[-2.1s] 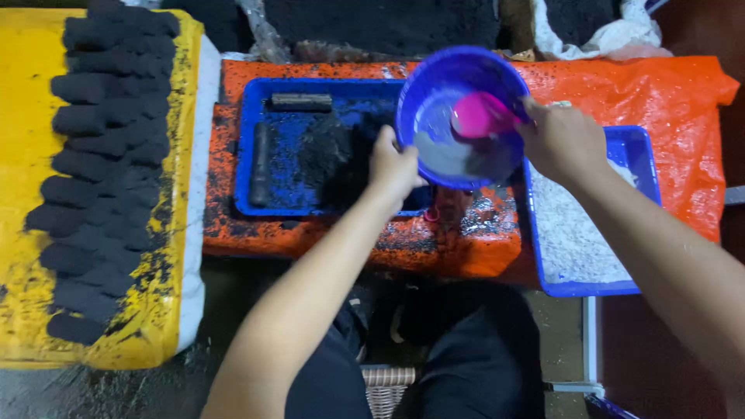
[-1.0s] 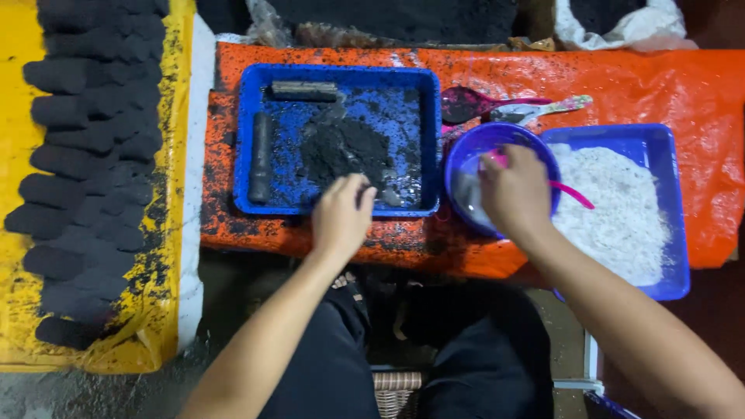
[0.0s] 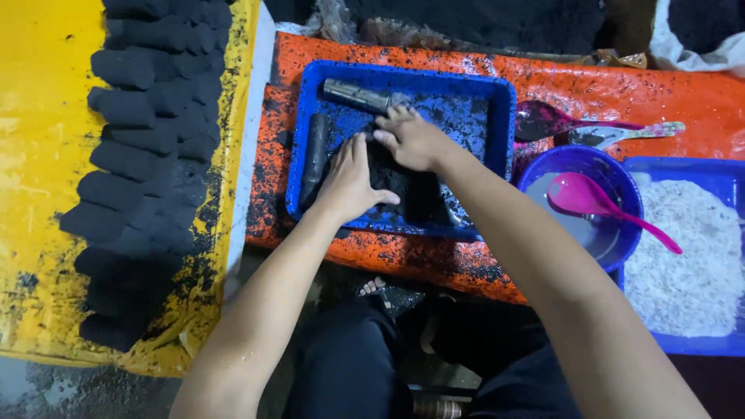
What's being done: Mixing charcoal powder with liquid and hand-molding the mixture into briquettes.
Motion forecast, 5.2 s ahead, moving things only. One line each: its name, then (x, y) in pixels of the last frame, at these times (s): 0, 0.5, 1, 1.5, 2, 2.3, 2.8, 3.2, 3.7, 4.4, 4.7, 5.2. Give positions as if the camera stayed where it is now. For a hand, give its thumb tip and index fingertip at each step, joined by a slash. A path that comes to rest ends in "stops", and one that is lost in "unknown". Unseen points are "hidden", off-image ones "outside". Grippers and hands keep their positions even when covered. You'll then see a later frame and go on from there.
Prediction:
damp black charcoal mixture: (393, 177) (397, 173) (393, 175) (390, 180) (404, 181) (408, 172) (400, 173) (401, 169) (398, 166) (410, 169) (403, 171) (401, 183)
gray metal tube mold: (355, 95) (351, 98) (365, 86) (372, 95) (358, 99) stops
left hand: (399, 202)/(363, 135) (373, 134)/(384, 107) (359, 103)/(369, 71) (361, 107)/(371, 86) (403, 198)/(398, 151) (390, 170)/(400, 144) (397, 214)/(395, 159) (386, 182)/(397, 155) (394, 188)/(366, 131) (421, 162)/(382, 116) (417, 180)/(387, 131) (383, 229)/(389, 155)
right hand: (377, 134)/(373, 122) (410, 123)/(402, 116) (398, 122)/(385, 105) (406, 164)/(393, 150) (419, 199)/(405, 160) (435, 168)/(409, 144) (408, 196)/(400, 149) (424, 180)/(405, 147) (400, 132)/(391, 112) (427, 131)/(408, 114) (400, 143)/(389, 142) (423, 234)/(410, 165)

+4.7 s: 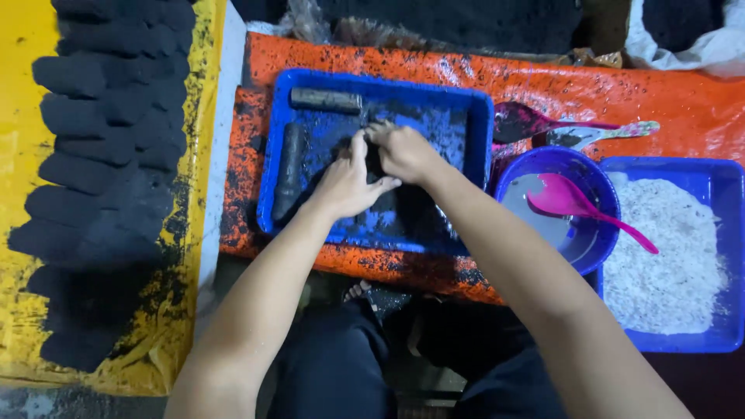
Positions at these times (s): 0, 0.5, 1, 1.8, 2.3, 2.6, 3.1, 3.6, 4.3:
damp black charcoal mixture: (382, 173) (378, 187) (387, 173) (372, 183) (378, 176) (374, 180) (382, 185) (394, 187) (393, 178)
left hand: (394, 184)/(364, 133) (360, 234)/(365, 158) (374, 180)/(373, 131) (357, 210)/(356, 161) (388, 217)/(345, 162) (384, 218)/(340, 156) (364, 240)/(344, 161) (382, 246)/(370, 160) (381, 241)/(359, 158)
right hand: (377, 146)/(367, 145) (400, 239)/(386, 168) (398, 182)/(392, 138) (384, 202)/(370, 171) (380, 155)/(371, 129) (372, 160)/(362, 138) (444, 250)/(415, 186) (425, 229)/(405, 163) (401, 215)/(430, 144)

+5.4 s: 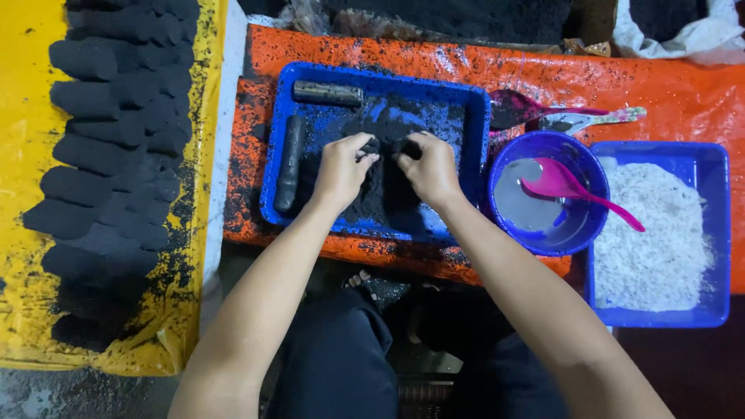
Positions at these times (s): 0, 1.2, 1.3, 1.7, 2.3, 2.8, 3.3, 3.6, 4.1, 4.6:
damp black charcoal mixture: (385, 166) (387, 163) (388, 166) (385, 157) (380, 176) (379, 175) (386, 156) (385, 152) (394, 148) (390, 153)
left hand: (375, 156)/(380, 143) (368, 162)/(380, 137) (373, 177)/(387, 152) (390, 175)/(358, 150) (359, 142)/(357, 124) (364, 201)/(367, 143) (374, 161)/(380, 131) (365, 165)/(370, 143) (390, 152)/(365, 139) (356, 140)/(340, 122)
right hand: (399, 157)/(400, 146) (411, 160)/(395, 128) (404, 167)/(390, 130) (390, 177)/(415, 144) (369, 146)/(371, 122) (404, 192)/(386, 157) (396, 155)/(383, 122) (398, 154)/(397, 128) (416, 165)/(424, 146) (430, 147)/(429, 142)

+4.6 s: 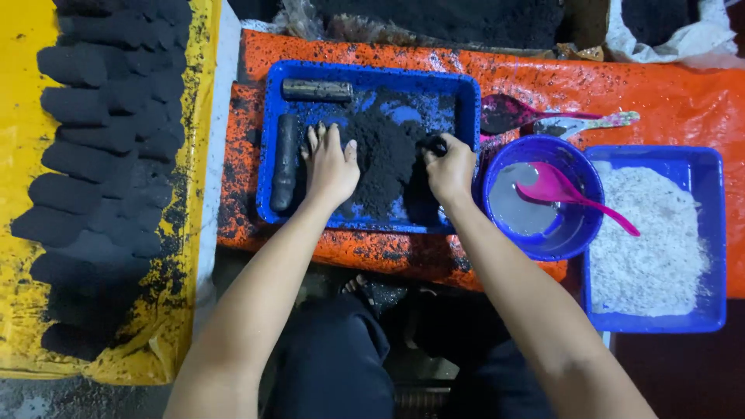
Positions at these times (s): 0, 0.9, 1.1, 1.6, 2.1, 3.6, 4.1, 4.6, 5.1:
damp black charcoal mixture: (385, 157) (388, 166) (385, 165) (392, 165) (393, 168) (372, 171) (382, 163) (381, 168) (379, 159)
left hand: (351, 144)/(335, 126) (370, 129)/(361, 116) (367, 139)/(364, 118) (381, 112)/(367, 97) (383, 123)/(382, 106) (350, 149)/(363, 130) (380, 166)/(372, 140) (359, 172)/(376, 140) (354, 151)/(368, 147)
right hand: (425, 151)/(424, 145) (401, 115)/(392, 101) (380, 110)/(362, 94) (422, 127)/(421, 115) (426, 159)/(431, 139) (380, 133)/(369, 135) (385, 153)/(385, 134) (400, 172)/(384, 137) (399, 156)/(387, 137)

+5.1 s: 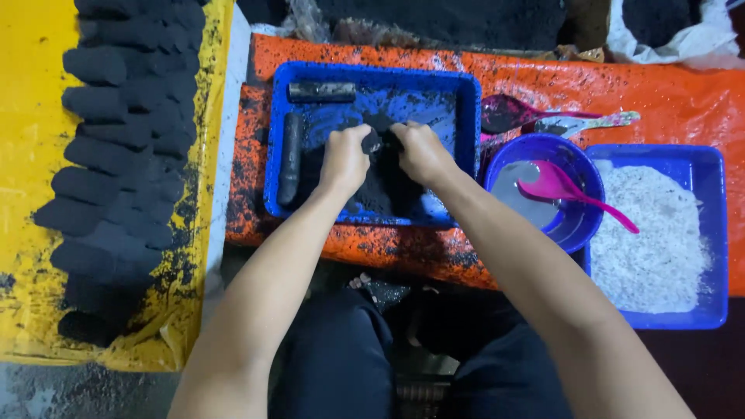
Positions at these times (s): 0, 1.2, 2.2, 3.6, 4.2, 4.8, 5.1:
left hand: (359, 148)/(372, 144) (365, 151)/(367, 152) (352, 142)/(369, 124) (365, 186)/(371, 147) (374, 140)/(385, 135) (359, 140)/(360, 142) (353, 149)/(358, 150)
right hand: (402, 153)/(391, 135) (393, 161)/(394, 161) (395, 144)/(376, 122) (392, 189)/(386, 146) (394, 132)/(391, 122) (389, 159)/(395, 161) (401, 157)/(398, 150)

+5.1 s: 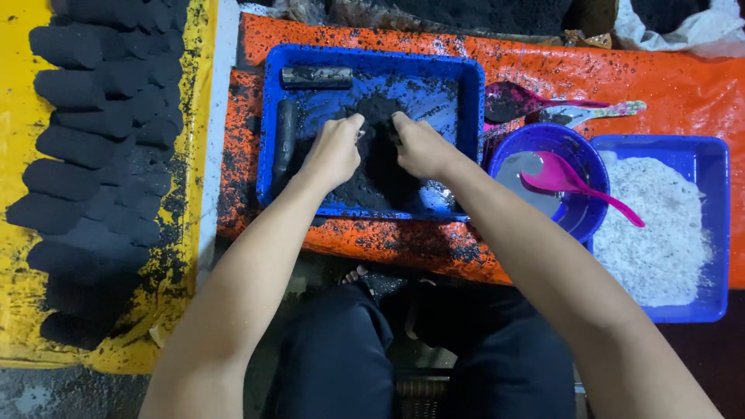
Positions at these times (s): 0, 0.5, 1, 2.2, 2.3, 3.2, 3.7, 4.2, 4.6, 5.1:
damp black charcoal mixture: (377, 145) (378, 149) (376, 147) (379, 149) (380, 146) (379, 155) (374, 164) (380, 146) (398, 144) (384, 143)
left hand: (351, 139)/(356, 140) (363, 127)/(365, 135) (356, 136)/(359, 139) (365, 147)/(367, 142) (375, 159)/(363, 121) (362, 114)/(352, 97) (376, 193)/(367, 129) (353, 140)/(367, 113) (389, 107)/(395, 121) (374, 95)/(375, 105)
right hand: (400, 148)/(398, 140) (386, 144)/(387, 145) (397, 146)/(396, 142) (395, 148)/(386, 139) (396, 155)/(391, 134) (379, 113)/(375, 95) (378, 190)/(364, 137) (389, 130)/(393, 106) (406, 113)/(397, 128) (391, 109)/(386, 139)

